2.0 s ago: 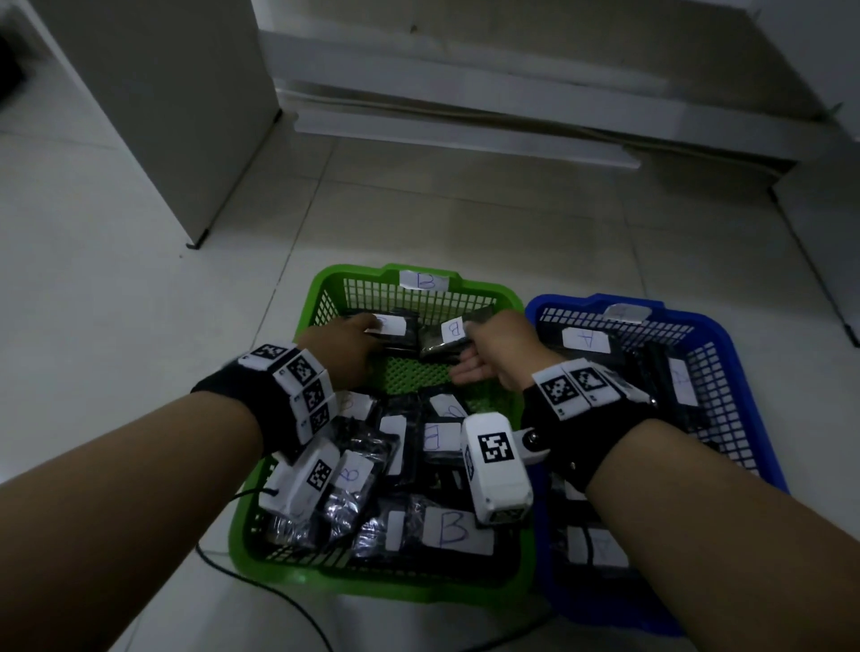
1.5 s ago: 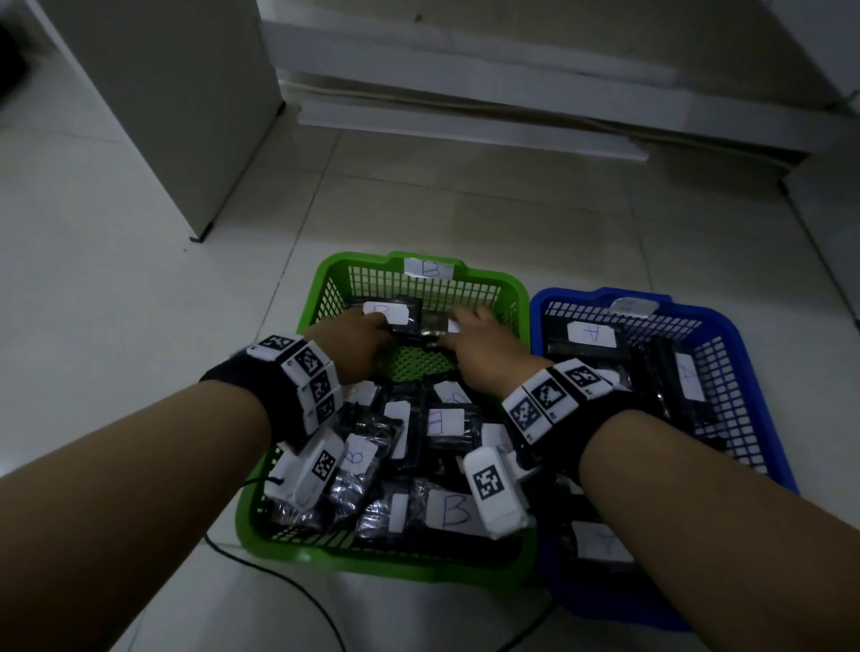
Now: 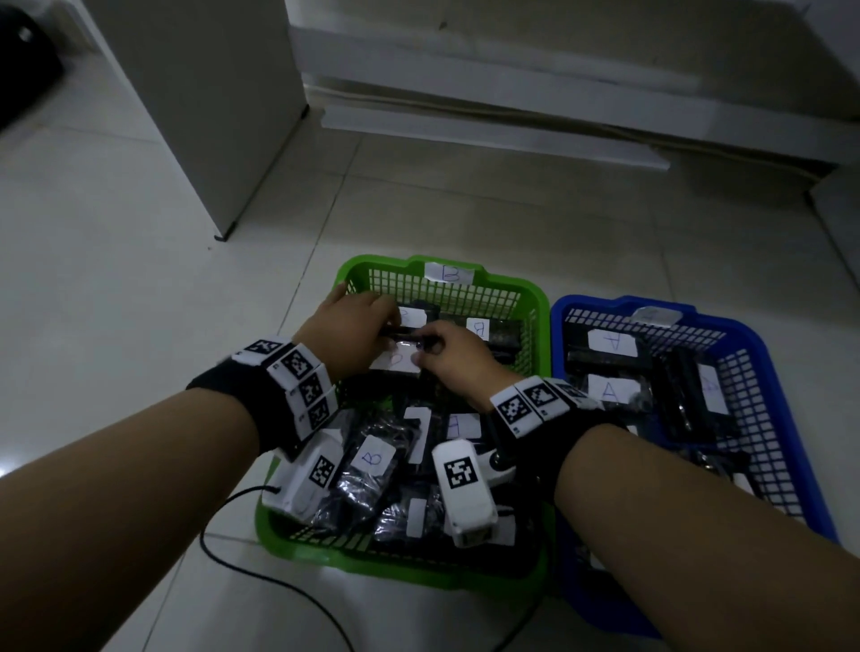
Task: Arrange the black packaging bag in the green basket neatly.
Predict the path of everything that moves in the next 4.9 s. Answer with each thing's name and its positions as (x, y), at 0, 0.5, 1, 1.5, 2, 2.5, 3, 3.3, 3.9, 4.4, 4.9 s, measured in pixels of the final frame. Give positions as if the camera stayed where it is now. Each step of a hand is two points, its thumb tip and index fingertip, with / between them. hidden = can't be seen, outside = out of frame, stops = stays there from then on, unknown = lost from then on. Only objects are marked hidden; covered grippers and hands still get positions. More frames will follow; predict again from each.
black bag with white B label: hidden hidden hidden (469, 372) (460, 371) (462, 371) (464, 371) (464, 371) (454, 376) (452, 351) (441, 378)
black bag with white B label: (418, 433) (418, 433) (418, 433) (420, 438) (436, 437) (420, 395) (394, 304) (402, 321) stops
black bag with white B label: (464, 426) (464, 426) (464, 426) (464, 426) (464, 426) (466, 414) (474, 330) (472, 317) (486, 333) stops
left hand: (391, 342)/(394, 322) (375, 368)/(385, 342) (370, 369)/(376, 335) (429, 434)/(415, 394) (445, 449)/(436, 395) (422, 392)/(426, 360) (381, 317)/(379, 278) (382, 324)/(393, 297) (414, 392)/(425, 366) (381, 380)/(395, 361) (374, 382)/(386, 375)
right hand: (410, 353)/(416, 332) (424, 369)/(415, 362) (424, 393)/(426, 382) (496, 351)/(483, 343) (489, 368)/(481, 347) (449, 422)/(453, 388) (492, 311)/(484, 302) (507, 322)/(486, 302) (457, 426)/(475, 388) (453, 383)/(451, 357) (464, 383)/(443, 358)

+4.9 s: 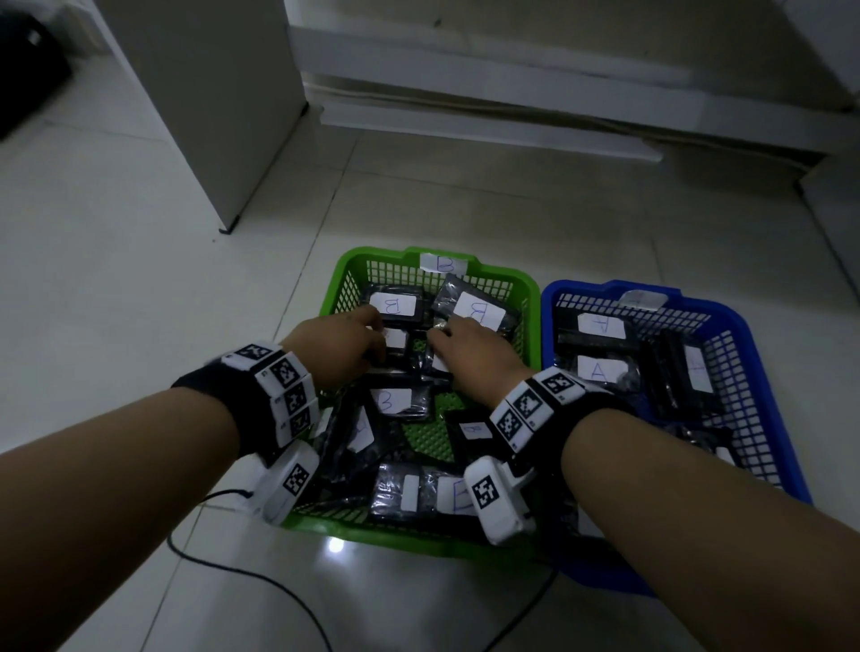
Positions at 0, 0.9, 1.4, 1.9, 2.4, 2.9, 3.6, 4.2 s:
black bag with white B label: (437, 360) hidden hidden (443, 353) (446, 351) (447, 358) (459, 348) (461, 349)
black bag with white B label: (398, 401) (377, 364) (387, 303) (403, 331) (403, 327) (404, 328) (390, 331) (390, 331)
small black bag with white label: (473, 432) (473, 432) (473, 432) (473, 432) (473, 432) (473, 432) (473, 432) (443, 398)
left hand: (372, 363)/(384, 357) (356, 344)/(363, 340) (367, 313)/(359, 300) (388, 341)/(386, 326) (391, 341)/(386, 322) (389, 341)/(384, 319) (430, 387)/(454, 358) (372, 422)/(400, 397)
right hand: (459, 365)/(438, 342) (411, 367)/(415, 350) (400, 322)/(395, 298) (469, 376)/(448, 339) (465, 373)/(455, 336) (476, 355)/(457, 347) (469, 385)/(478, 357) (444, 424)/(451, 380)

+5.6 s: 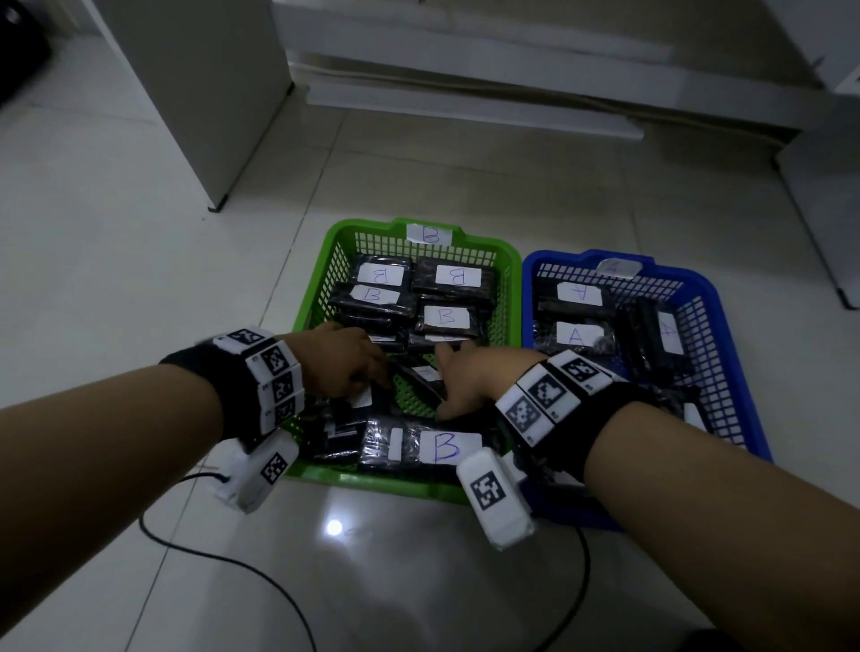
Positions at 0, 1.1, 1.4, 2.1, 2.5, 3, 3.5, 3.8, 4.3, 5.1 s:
shiny black bag with B label: (361, 397) (361, 395) (361, 395) (361, 395) (361, 395) (356, 387) (334, 372) (364, 340) (365, 339) (371, 376)
small black bag with white label: (425, 376) (419, 363) (423, 364) (446, 372) (432, 365) (436, 368) (442, 371) (442, 371) (442, 371) (431, 370)
left hand: (367, 385)/(397, 384) (393, 378)/(399, 344) (393, 381)/(408, 345) (399, 373)/(408, 354) (358, 336)/(378, 337) (334, 356)/(370, 333) (351, 340)/(369, 312) (355, 337)/(365, 298) (338, 336)/(352, 302) (370, 402)/(391, 337)
right hand: (437, 420)/(435, 355) (431, 400)/(434, 344) (461, 373)/(443, 351) (462, 379)/(458, 373) (453, 371)/(441, 337) (369, 377)/(388, 386) (333, 382)/(338, 372) (375, 358)/(376, 320) (378, 357)/(370, 321) (440, 393)/(432, 343)

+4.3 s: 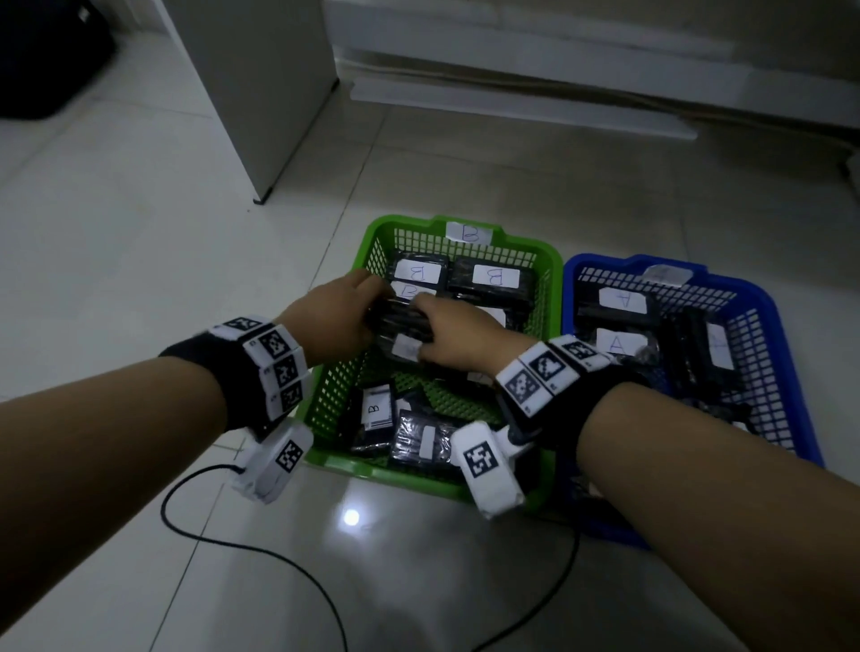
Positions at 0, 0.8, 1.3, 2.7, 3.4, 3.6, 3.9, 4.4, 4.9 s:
shiny black bag with B label: (403, 336) (407, 373) (416, 354) (403, 363) stops
black bag with large B label: (475, 451) (475, 451) (475, 451) (475, 451) (478, 372) (500, 345) (506, 358) (512, 359) (497, 368)
shiny black bag with white label: (422, 441) (422, 441) (422, 441) (422, 441) (428, 382) (456, 354) (464, 370) (467, 369) (453, 384)
black bag with B and barcode label: (376, 409) (376, 409) (376, 409) (376, 409) (369, 425) (370, 423) (377, 423) (385, 418) (380, 424)
left hand: (376, 331)/(390, 298) (403, 399)/(426, 335) (416, 368)/(434, 304) (397, 371)/(426, 345) (356, 409)/(407, 397) (361, 404)/(431, 393) (370, 411)/(430, 393) (375, 425)/(415, 381) (384, 394)/(405, 345)
right hand: (414, 354)/(406, 318) (473, 394)/(467, 344) (448, 357)/(452, 332) (447, 428)/(457, 400) (458, 369)/(466, 364) (481, 346)/(482, 330) (486, 358)/(486, 340) (495, 359)/(508, 357) (478, 369)/(486, 371)

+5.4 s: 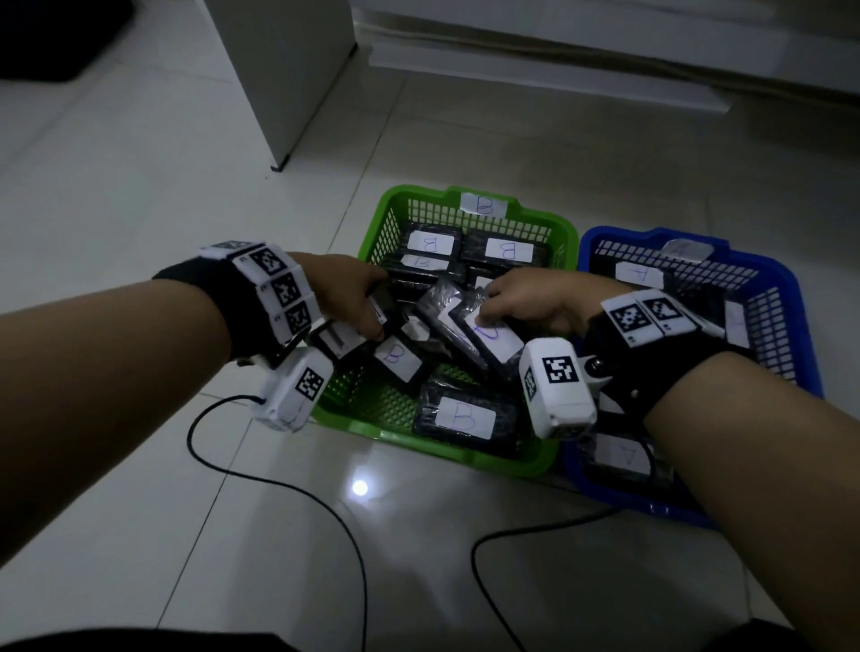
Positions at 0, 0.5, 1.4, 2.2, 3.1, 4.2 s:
shiny black bag with B label: (412, 325) (412, 325) hidden (418, 335) (436, 322) (415, 317)
black bag with large B label: (492, 335) (496, 360) (512, 359) (501, 366) (495, 329) (457, 379)
shiny black bag with white label: (450, 320) (453, 356) (465, 357) (469, 375) (476, 373) hidden
black bag with B and barcode label: (399, 359) (396, 381) (384, 367) (382, 374) (382, 374) (375, 393)
small black bag with B label: (344, 336) (405, 344) hidden hidden hidden hidden
left hand: (381, 341)/(389, 308) (396, 361)/(396, 334) (398, 347)/(420, 344) (417, 332)/(427, 299) (439, 344)/(464, 308) (386, 382)/(390, 378)
right hand: (483, 327)/(487, 330) (486, 358)/(496, 352) (501, 352)/(511, 351) (476, 344)/(488, 348) (490, 312)/(483, 301) (456, 427)/(461, 388)

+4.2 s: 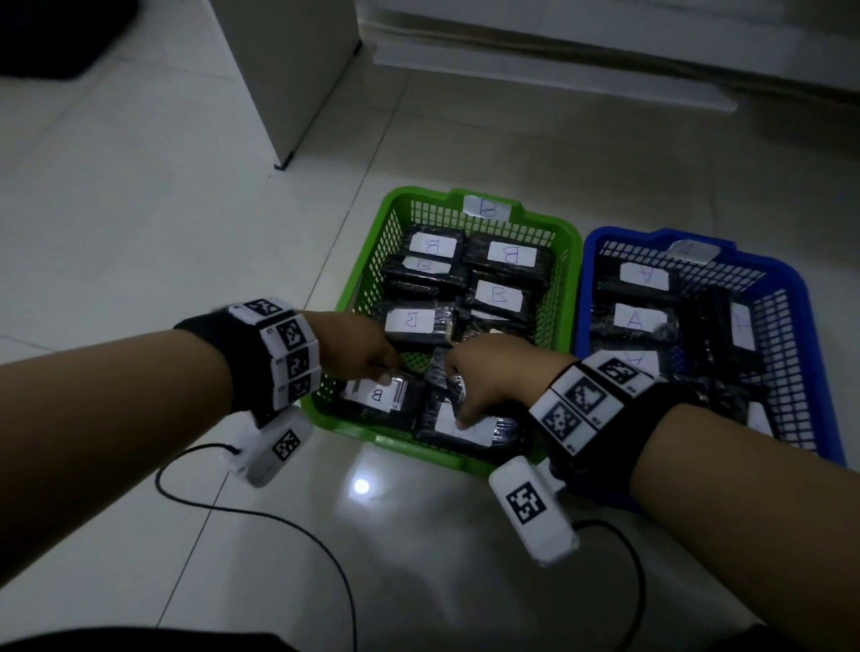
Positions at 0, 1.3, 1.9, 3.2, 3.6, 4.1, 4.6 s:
black bag with large B label: (460, 380) hidden (474, 380) (480, 379) (474, 390) (486, 357) (477, 336)
left hand: (388, 383)/(392, 379) (389, 365)/(402, 330) (384, 360)/(403, 318) (392, 378)/(398, 383) (391, 371)/(396, 365) (410, 349)/(443, 346) (417, 339)/(435, 320)
right hand: (458, 429)/(463, 389) (420, 373)/(418, 350) (457, 325)/(444, 322) (472, 367)/(469, 351) (467, 376)/(465, 362) (485, 344)/(484, 330) (484, 347)/(482, 342)

